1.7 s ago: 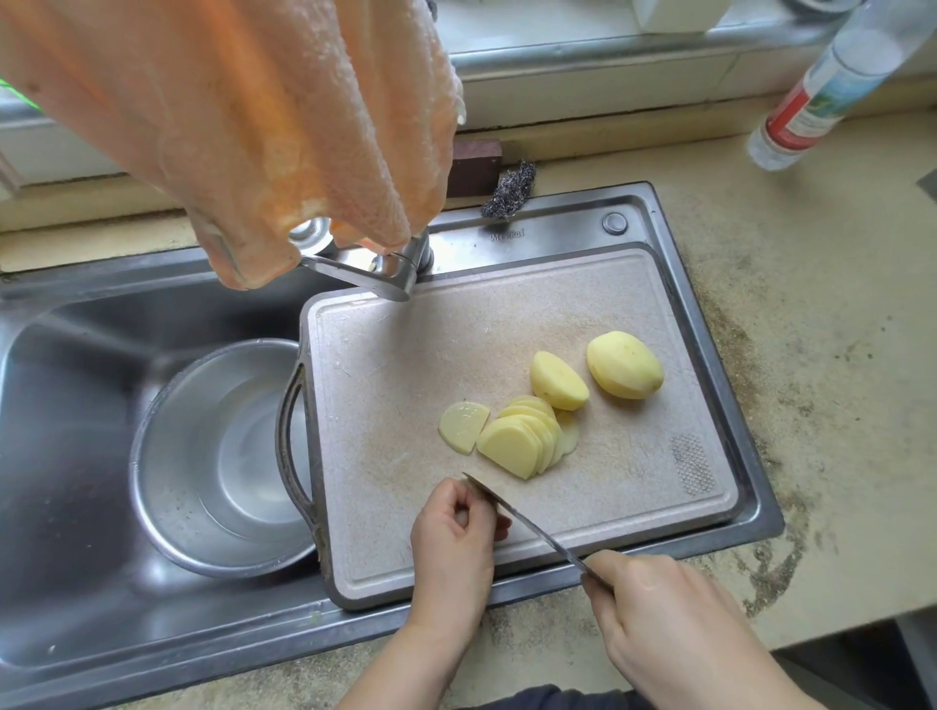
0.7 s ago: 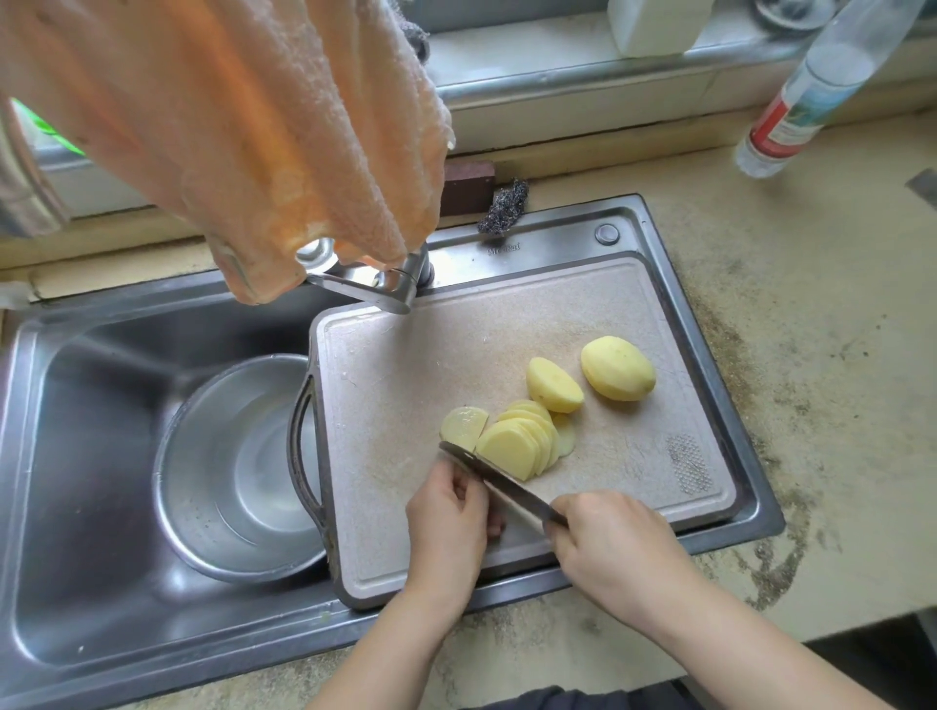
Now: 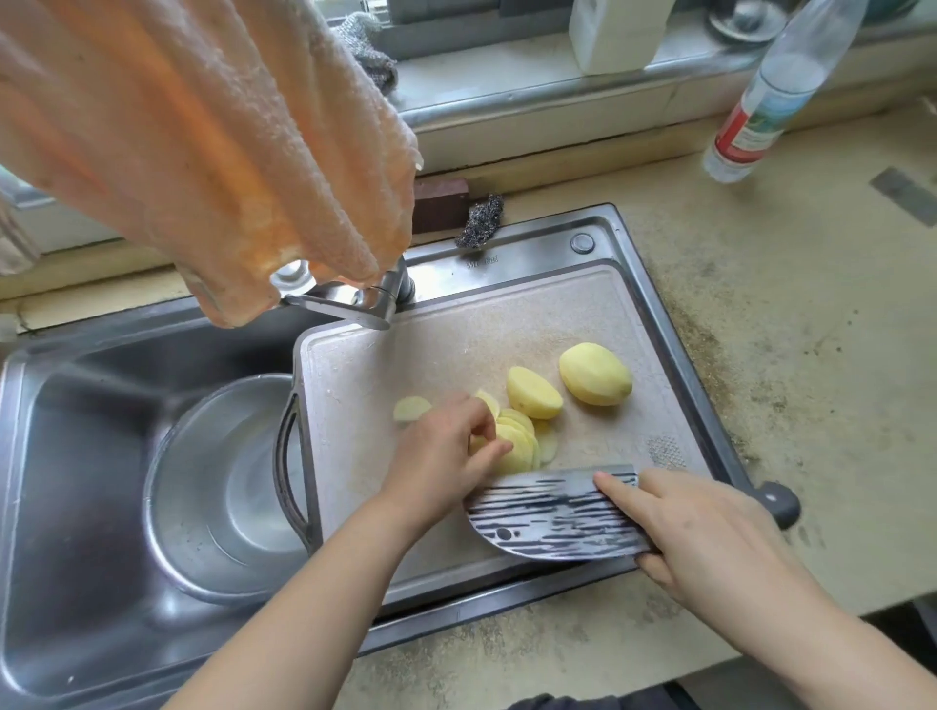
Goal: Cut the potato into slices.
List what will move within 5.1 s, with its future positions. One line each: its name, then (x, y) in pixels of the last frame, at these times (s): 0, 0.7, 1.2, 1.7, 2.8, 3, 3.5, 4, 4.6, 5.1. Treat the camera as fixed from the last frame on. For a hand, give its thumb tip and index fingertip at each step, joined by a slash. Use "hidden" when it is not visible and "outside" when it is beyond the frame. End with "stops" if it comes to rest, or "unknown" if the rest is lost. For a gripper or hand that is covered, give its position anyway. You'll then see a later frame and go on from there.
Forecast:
kitchen knife with dark patterned blade: (608, 512) (670, 535) (643, 523) (532, 445) (531, 481) (525, 484) (514, 486) (513, 480) (503, 481) (518, 499)
peeled potato half: (533, 392) (537, 392) (487, 349) (452, 504) (460, 494) (462, 502) (461, 503) (462, 507) (465, 489) (463, 487)
small potato end slice: (485, 403) (452, 370) stops
left hand: (506, 442)/(491, 442) (531, 419)/(536, 408) (509, 353)/(487, 345) (466, 489)/(456, 481) (462, 518)/(457, 478) (469, 526)/(457, 482) (471, 518)/(467, 487) (457, 507)/(470, 483) (482, 499)/(465, 472) (473, 498)/(462, 475)
right hand: (626, 560)/(585, 467) (724, 666)/(677, 546) (655, 552)/(621, 483) (548, 449)/(553, 459) (552, 499)/(565, 518) (553, 503)/(564, 522) (544, 502)/(525, 498) (531, 499)/(537, 517) (534, 493)/(510, 464) (555, 514)/(536, 490)

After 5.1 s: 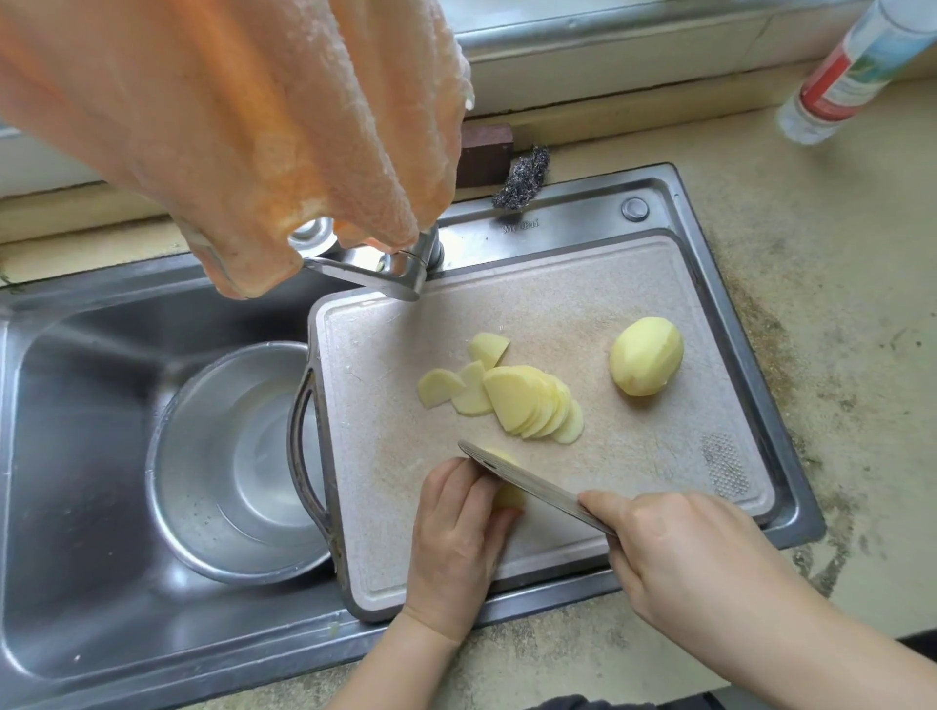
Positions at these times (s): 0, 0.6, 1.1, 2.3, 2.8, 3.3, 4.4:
kitchen knife with dark patterned blade: (565, 502) (553, 493) (571, 495) (567, 490) (586, 510) (522, 513) (503, 506)
peeled potato half: (498, 482) (498, 481) (501, 483) (498, 483) (496, 483) (452, 488) (451, 491)
left hand: (510, 495)/(498, 470) (511, 495)/(496, 463) (514, 496)/(497, 466) (509, 496)/(499, 474) (506, 495)/(499, 468) (460, 506)/(450, 474) (460, 505)/(449, 480)
right hand: (610, 523)/(585, 492) (607, 506)/(577, 486) (613, 506)/(591, 480) (609, 506)/(593, 493) (631, 529)/(634, 525) (577, 529)/(557, 535) (551, 511)/(545, 519)

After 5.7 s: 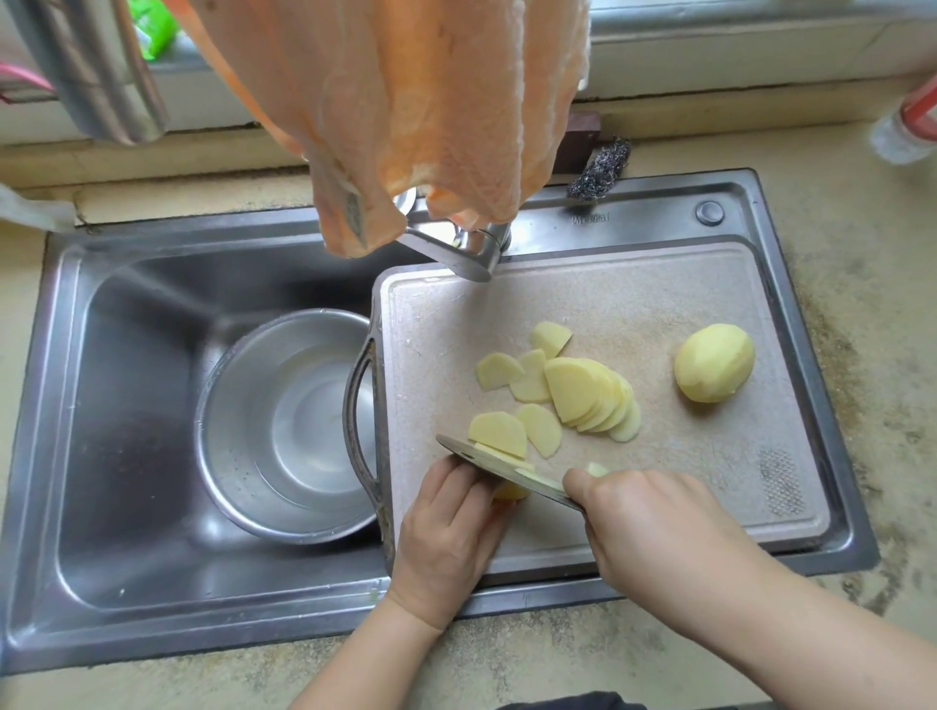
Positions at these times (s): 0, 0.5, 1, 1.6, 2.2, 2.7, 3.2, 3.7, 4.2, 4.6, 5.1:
kitchen knife with dark patterned blade: (548, 489) (530, 462) (569, 495) (537, 445) (563, 506) (546, 442) (572, 524) (520, 476) (563, 537) (544, 525) (542, 472)
right hand: (601, 500)/(592, 501) (568, 478)/(582, 486) (622, 514)/(616, 513) (551, 458)/(565, 468) (614, 530)/(612, 537) (547, 461)/(569, 472) (612, 553)/(639, 571) (553, 494)/(553, 497) (596, 570)/(610, 574) (585, 560)/(583, 564) (554, 487)/(572, 506)

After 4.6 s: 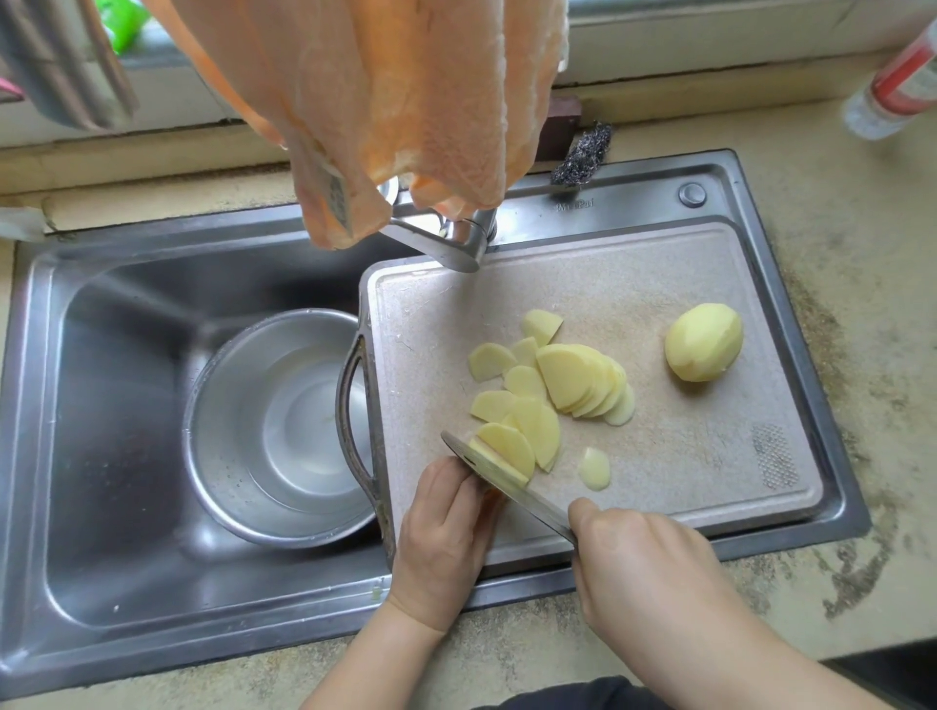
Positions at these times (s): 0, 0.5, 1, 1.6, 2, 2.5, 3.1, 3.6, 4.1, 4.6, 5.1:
kitchen knife with dark patterned blade: (545, 511) (540, 458) (558, 522) (549, 452) (560, 521) (558, 526) (560, 527) (553, 528) (542, 484) (574, 466) (566, 498)
peeled potato half: (493, 470) (496, 469) (496, 482) (499, 479) (501, 482) (490, 479) (497, 483) (490, 476) (490, 471) (491, 465) (470, 451)
left hand: (498, 482)/(493, 466) (495, 480)/(497, 472) (496, 480)/(494, 467) (495, 483)/(497, 476) (497, 484)/(494, 467) (489, 479)/(489, 474) (492, 483)/(492, 474) (491, 477)/(485, 475) (488, 481)/(490, 470) (487, 475)/(477, 478) (481, 462)/(485, 473)
right hand: (588, 543)/(586, 547) (553, 473)/(572, 490) (593, 549)/(620, 573) (540, 461)/(563, 477) (581, 538)/(623, 569) (582, 555)/(602, 563) (581, 554)/(612, 575) (581, 561)/(588, 567) (562, 500)/(564, 509) (596, 477)/(608, 493) (574, 515)/(591, 538)

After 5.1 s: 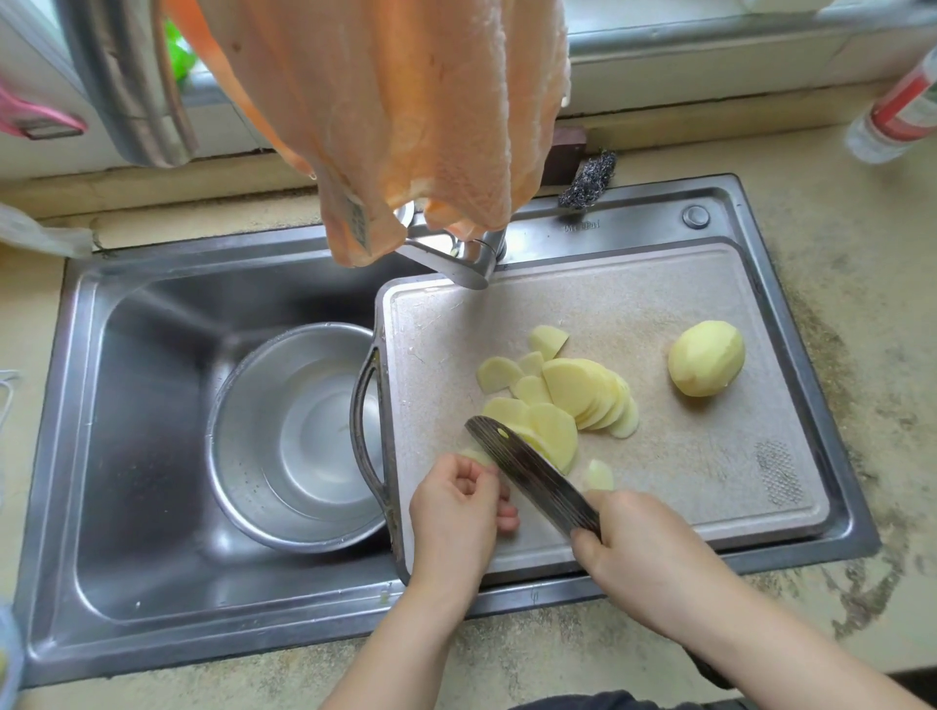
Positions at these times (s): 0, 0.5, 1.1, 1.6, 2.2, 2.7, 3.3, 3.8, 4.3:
kitchen knife with dark patterned blade: (568, 505) (566, 518) (560, 483) (584, 533) (544, 479) (583, 530) (575, 521) (559, 510) (539, 499)
right hand: (576, 522)/(592, 545) (595, 545)/(598, 539) (554, 492)/(576, 511) (596, 549)/(628, 572) (534, 487)/(557, 505) (588, 540)/(630, 566) (581, 528)/(618, 560) (571, 521)/(600, 548) (559, 510)/(559, 524)

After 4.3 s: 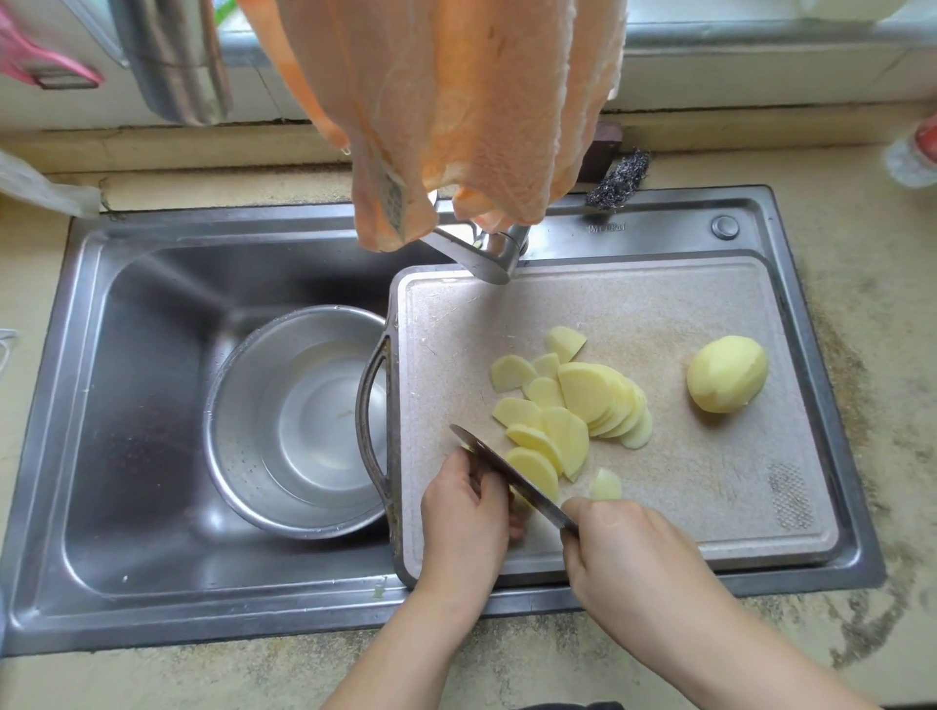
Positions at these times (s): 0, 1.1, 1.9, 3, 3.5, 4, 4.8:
kitchen knife with dark patterned blade: (548, 507) (695, 507) (797, 508) (633, 518) (629, 447) (651, 498) (641, 509)
whole peeled potato: (726, 375) (726, 375) (726, 375) (414, 478) (530, 448) stops
stack of potato slices: (602, 400) (602, 400) (600, 395) (633, 405) (637, 385) (641, 374) (641, 374)
left hand: (481, 471)/(503, 478) (673, 511)/(647, 455) (625, 458)/(643, 451) (447, 506)/(405, 433) (541, 484)/(530, 406) (544, 490)/(537, 467) (540, 481)/(536, 467)
right hand: (568, 520)/(566, 534) (722, 482)/(705, 485) (824, 583)/(852, 521) (621, 539)/(622, 550) (636, 453)/(633, 456) (664, 527)/(676, 535) (660, 534)/(699, 547)

